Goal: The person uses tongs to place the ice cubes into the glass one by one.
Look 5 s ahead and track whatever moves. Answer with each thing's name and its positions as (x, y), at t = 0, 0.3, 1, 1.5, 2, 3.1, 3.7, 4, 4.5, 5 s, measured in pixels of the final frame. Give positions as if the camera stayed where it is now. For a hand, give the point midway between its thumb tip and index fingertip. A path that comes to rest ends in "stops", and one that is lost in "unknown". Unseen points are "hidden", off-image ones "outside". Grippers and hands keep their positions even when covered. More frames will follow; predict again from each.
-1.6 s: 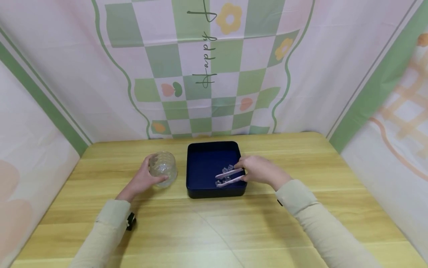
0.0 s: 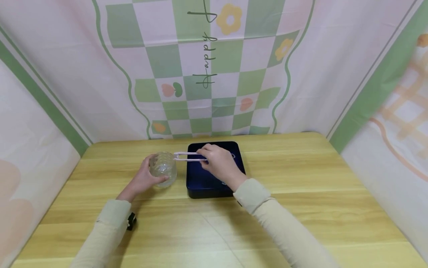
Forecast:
pink tongs: (199, 156) (189, 161) (184, 163) (196, 155) (230, 153) (242, 165) (242, 168) (242, 166) (234, 158) (208, 157)
clear ice cube: (177, 156) (166, 161) (163, 168) hidden hidden hidden hidden hidden hidden hidden
clear ice cube: (225, 170) (225, 170) (225, 170) (225, 170) (225, 170) (225, 170) (223, 170) (223, 168) (211, 156) (184, 155)
right hand: (208, 158) (196, 161) (191, 163) (205, 156) (237, 155) (250, 167) (250, 168) (250, 167) (241, 159) (213, 158)

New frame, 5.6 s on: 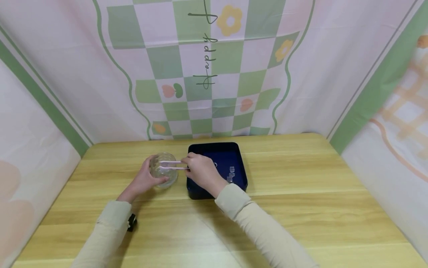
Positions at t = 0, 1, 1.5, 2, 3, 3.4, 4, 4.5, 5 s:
pink tongs: (185, 165) (194, 158) (218, 156) (240, 160) (243, 174) (243, 174) (241, 169) (237, 163) (218, 155)
clear ice cube: (224, 182) (224, 182) (224, 182) (224, 182) (224, 182) (223, 180) (218, 173) (213, 165) (194, 156)
right hand: (192, 166) (203, 159) (226, 157) (247, 161) (251, 175) (251, 175) (248, 171) (244, 165) (225, 157)

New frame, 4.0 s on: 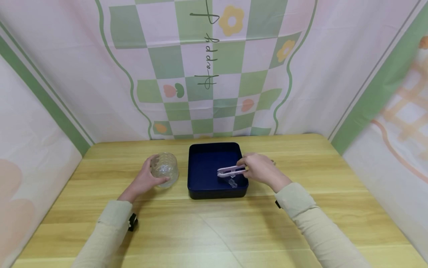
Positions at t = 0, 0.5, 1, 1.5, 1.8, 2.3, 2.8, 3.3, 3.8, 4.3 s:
pink tongs: (242, 170) (238, 164) (219, 155) (194, 159) (189, 162) (188, 163) (197, 159) (214, 152) (240, 157) (247, 161)
clear ice cube: (219, 173) (214, 165) (195, 156) (170, 159) (167, 163) (166, 167) hidden hidden hidden hidden
right hand: (249, 171) (245, 165) (226, 157) (201, 160) (196, 164) (196, 165) (205, 160) (220, 154) (245, 158) (255, 162)

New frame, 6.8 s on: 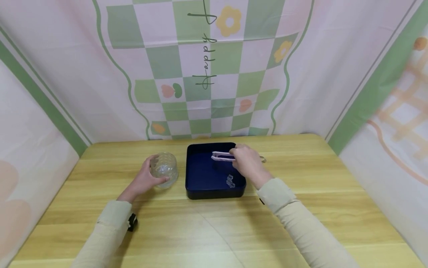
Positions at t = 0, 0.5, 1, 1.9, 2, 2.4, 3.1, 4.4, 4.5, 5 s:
pink tongs: (235, 157) (220, 155) (216, 162) (213, 167) (213, 168) (215, 164) (195, 158) (213, 158) (222, 157) (246, 167)
clear ice cube: (215, 156) (196, 166) (196, 166) (194, 168) (194, 168) (196, 163) (173, 156) hidden hidden hidden
right hand: (241, 158) (227, 156) (222, 163) (220, 168) (220, 168) (221, 165) (203, 159) (220, 158) (227, 158) (256, 170)

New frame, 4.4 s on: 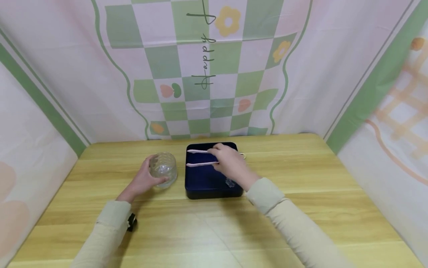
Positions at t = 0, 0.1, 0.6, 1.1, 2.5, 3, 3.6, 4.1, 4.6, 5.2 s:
pink tongs: (213, 158) (221, 157) (246, 166) (245, 168) (234, 161) (221, 159) (210, 161) (195, 161) (186, 165) (202, 159)
clear ice cube: (229, 177) (229, 177) (229, 177) (229, 175) (212, 160) (199, 157) (187, 158) (173, 158) (164, 165) hidden
right hand: (219, 158) (227, 158) (256, 170) (256, 170) (240, 163) (228, 160) (216, 161) (202, 161) (193, 166) (209, 160)

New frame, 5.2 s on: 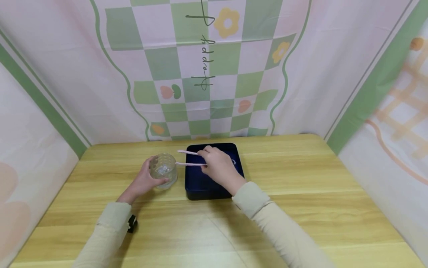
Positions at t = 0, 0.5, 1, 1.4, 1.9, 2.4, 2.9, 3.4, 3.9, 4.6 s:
pink tongs: (202, 159) (234, 168) (245, 173) (245, 176) (244, 175) (241, 169) (231, 162) (213, 157) (191, 161) (187, 164)
clear ice cube: (226, 185) (226, 185) (226, 185) (227, 183) (225, 180) (220, 170) (208, 160) (191, 154) (169, 160) (165, 167)
right hand: (209, 160) (240, 169) (255, 174) (256, 179) (253, 177) (248, 169) (237, 163) (221, 157) (200, 161) (195, 165)

